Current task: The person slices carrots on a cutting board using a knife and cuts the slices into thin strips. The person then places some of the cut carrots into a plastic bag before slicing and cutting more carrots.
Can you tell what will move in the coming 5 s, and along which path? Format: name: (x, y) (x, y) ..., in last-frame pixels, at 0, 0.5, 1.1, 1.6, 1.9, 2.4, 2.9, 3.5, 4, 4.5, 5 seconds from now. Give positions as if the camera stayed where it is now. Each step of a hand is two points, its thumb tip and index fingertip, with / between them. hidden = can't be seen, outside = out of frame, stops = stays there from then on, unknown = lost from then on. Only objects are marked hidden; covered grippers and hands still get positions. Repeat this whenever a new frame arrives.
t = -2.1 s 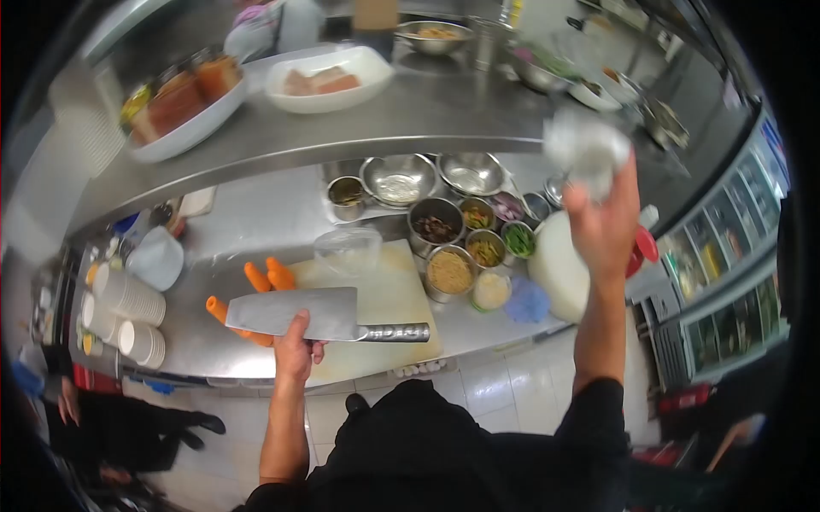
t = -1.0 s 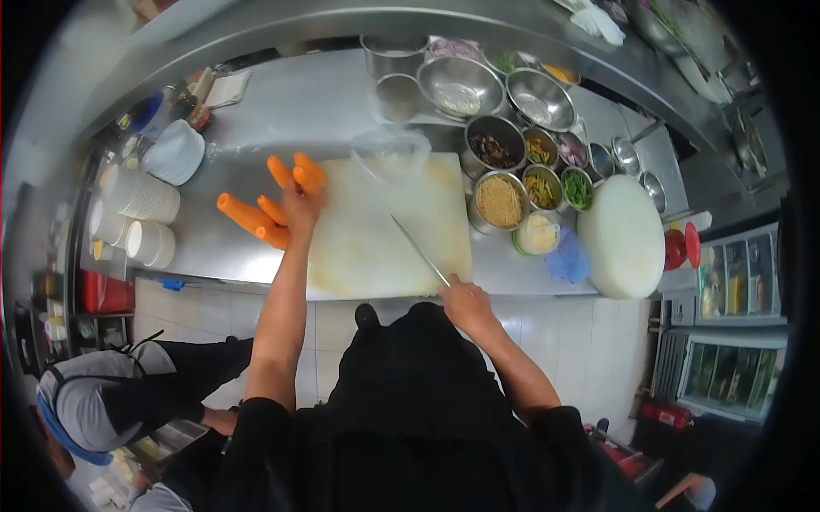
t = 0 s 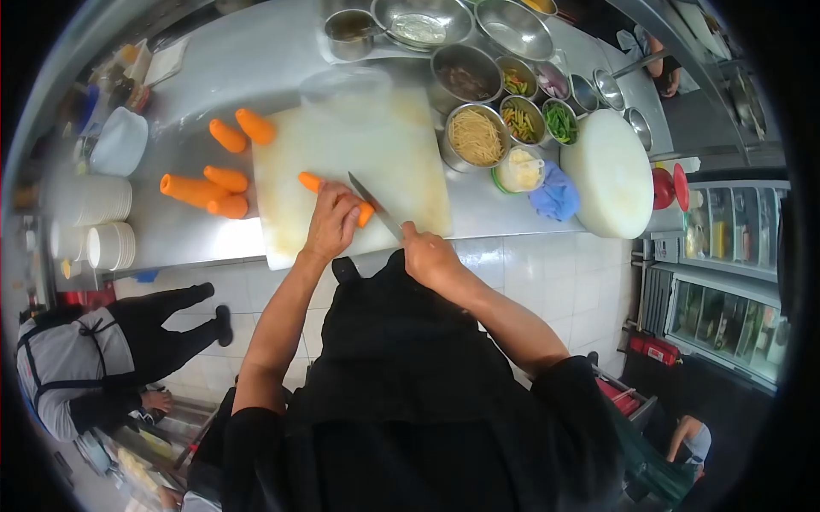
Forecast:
steel cleaver: (378, 207) (381, 215) (360, 196) (372, 211) (359, 194) (367, 207) (373, 212) (364, 201) (358, 200) (375, 222) (363, 204)
right hand: (416, 246)/(413, 232) (422, 255)/(426, 247) (399, 232)/(398, 223) (416, 254)/(415, 244) (399, 235)/(397, 223) (410, 252)/(407, 238) (419, 259)/(418, 249) (407, 249)/(406, 236) (392, 238)/(391, 230) (421, 272)/(419, 260) (404, 253)/(403, 239)

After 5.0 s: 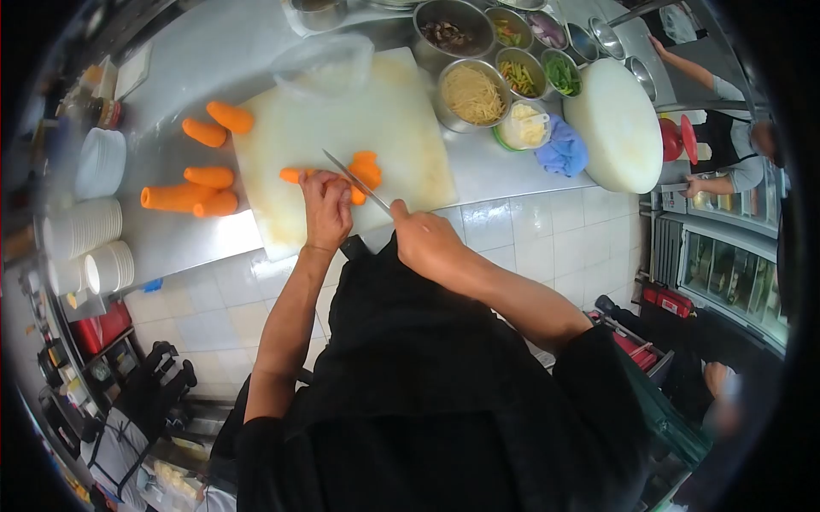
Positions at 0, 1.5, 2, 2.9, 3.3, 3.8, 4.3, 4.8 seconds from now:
steel cleaver: (357, 182) (350, 180) (340, 177) (342, 177) (356, 198) (337, 181) (336, 181) (346, 187)
left hand: (347, 187)/(347, 180) (344, 189)/(343, 182) (342, 189)/(343, 182) (339, 188)/(340, 183) (337, 189)/(339, 181) (332, 185)/(330, 181) (335, 190)/(335, 189) (329, 189)/(333, 188)
right hand: (409, 229)/(405, 214) (400, 230)/(398, 214) (385, 224)/(381, 209) (384, 217)/(382, 204) (406, 242)/(403, 229) (384, 225)/(380, 210) (380, 223)/(379, 212) (389, 221)/(387, 208)

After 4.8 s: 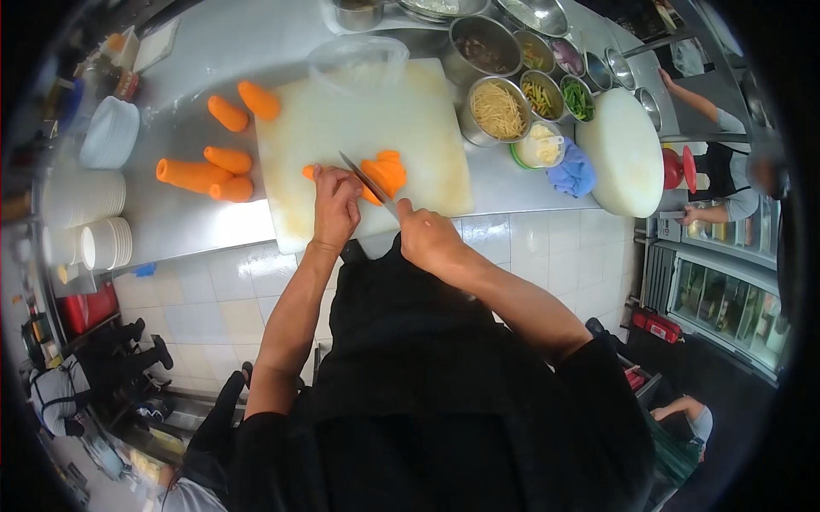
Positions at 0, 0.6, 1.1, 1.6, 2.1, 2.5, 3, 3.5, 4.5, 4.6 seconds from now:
steel cleaver: (372, 186) (364, 181) (374, 190) (360, 180) (357, 181) (361, 180) (351, 179) (360, 189) (346, 177) (348, 179)
left hand: (353, 186)/(358, 185) (353, 187)/(357, 185) (348, 188)/(356, 184) (347, 185)/(353, 185) (340, 188)/(348, 184) (336, 186)/(345, 182) (335, 184)/(342, 181) (332, 185)/(340, 181) (325, 182)/(334, 176) (325, 182)/(334, 175)
right hand: (411, 223)/(410, 210) (402, 228)/(400, 213) (421, 235)/(419, 222) (398, 223)/(397, 213) (397, 224)/(394, 211) (407, 220)/(404, 207) (390, 218)/(388, 206) (402, 224)/(398, 210) (385, 212)/(382, 200) (388, 213)/(385, 200)

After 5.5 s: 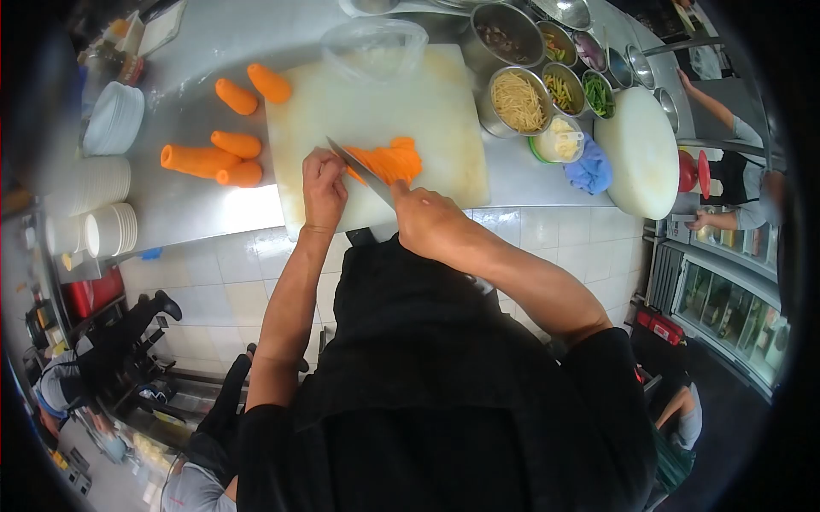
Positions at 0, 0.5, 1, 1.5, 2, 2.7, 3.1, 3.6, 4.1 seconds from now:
steel cleaver: (363, 172) (350, 160) (354, 169) (347, 162) (341, 162) (337, 161) (339, 161) (334, 161) (341, 162)
long peeled carrot: (337, 165) (332, 164) (331, 163) (329, 162) (327, 163) stops
left hand: (332, 169)/(343, 161) (330, 164)/(336, 159) (327, 166)/(336, 159) (324, 165)/(331, 159) (323, 165)/(331, 157) (322, 162)/(328, 158) (317, 159)/(322, 154) stops
right hand: (412, 213)/(407, 198) (388, 198)/(385, 184) (402, 210)/(399, 195) (389, 198)/(386, 185) (385, 206)/(382, 194) (380, 204)/(376, 191) (382, 194)/(378, 181) (374, 202)/(372, 192) (381, 197)/(379, 181)

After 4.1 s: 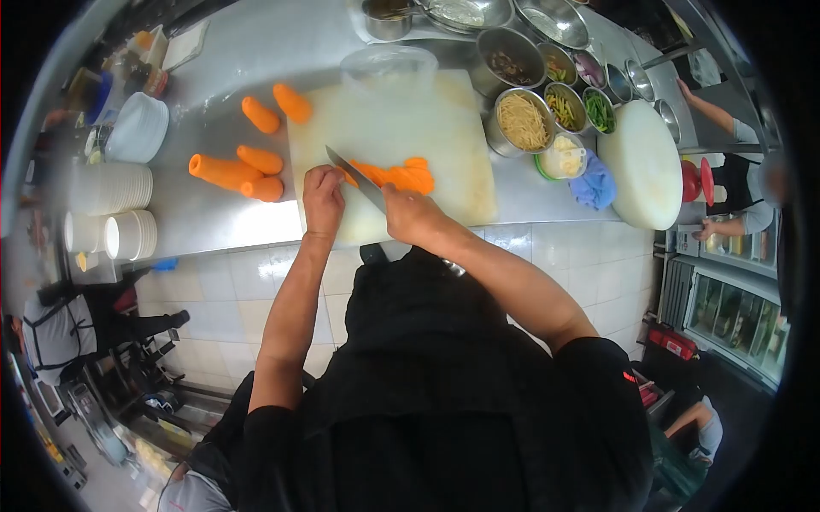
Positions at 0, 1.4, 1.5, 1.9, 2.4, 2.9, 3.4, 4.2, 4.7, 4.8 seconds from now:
steel cleaver: (359, 179) (353, 181) (350, 179) (384, 179) (404, 191) (400, 188) (405, 184) (431, 163) (397, 186) (400, 189)
long peeled carrot: (341, 177) (336, 177) (337, 176) (389, 179) (389, 179) (389, 179) (396, 177) (450, 154) stops
small stack of carrot slices: hidden hidden hidden hidden hidden hidden (353, 186) (387, 185) (388, 193) (388, 193)
left hand: (334, 176)/(341, 172) (334, 178)/(340, 174) (334, 178)/(339, 174) (341, 178)/(351, 163) (340, 174)/(353, 160) (342, 174)/(353, 163) (334, 183)/(345, 173) (388, 196)/(375, 185) (387, 207)/(385, 182) (387, 208)/(385, 184)
right hand: (395, 212)/(394, 197) (391, 215)/(388, 204) (390, 213)/(386, 201) (411, 221)/(419, 213) (419, 230)/(431, 227) (421, 217)/(430, 206) (431, 214)/(436, 206) (456, 194)/(459, 182) (429, 239)/(430, 223) (430, 239)/(431, 224)

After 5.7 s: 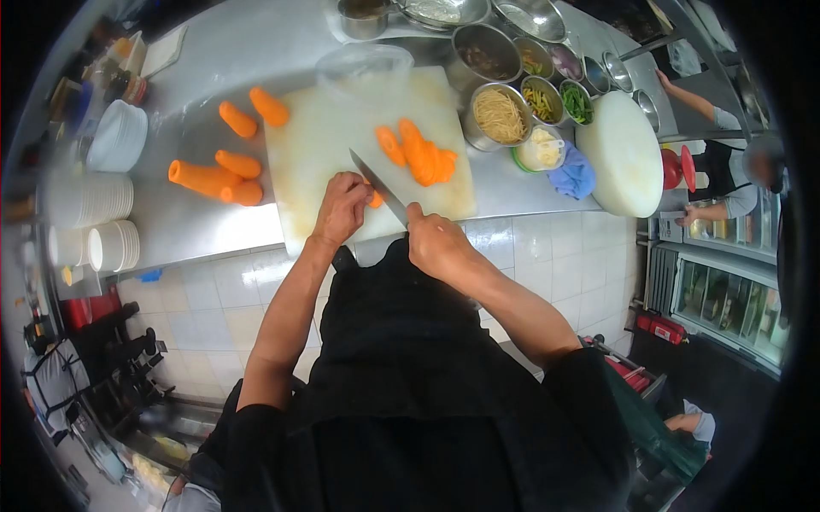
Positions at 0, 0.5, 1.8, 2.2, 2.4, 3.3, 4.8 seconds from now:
steel cleaver: (381, 188) (366, 181) (364, 185) (373, 181) (360, 205) (377, 202) (357, 188)
small stack of carrot slices: (369, 196) (366, 196) (369, 191) (375, 188) (378, 185) (382, 179) (382, 179)
small stack of carrot slices: (389, 145) (389, 145) (389, 145) (389, 145) (389, 145) (338, 145) (354, 197)
left hand: (366, 194)/(370, 191) (361, 194)/(367, 194) (356, 197)/(362, 196) (336, 185)/(341, 179) (357, 140)/(373, 129) (332, 157)/(331, 138) (347, 195)/(350, 191)
right hand: (418, 229)/(418, 216) (405, 221)/(402, 210) (400, 221)/(399, 205) (411, 221)/(409, 205) (395, 240)/(389, 222) (406, 229)/(407, 218) (398, 218)/(394, 203)

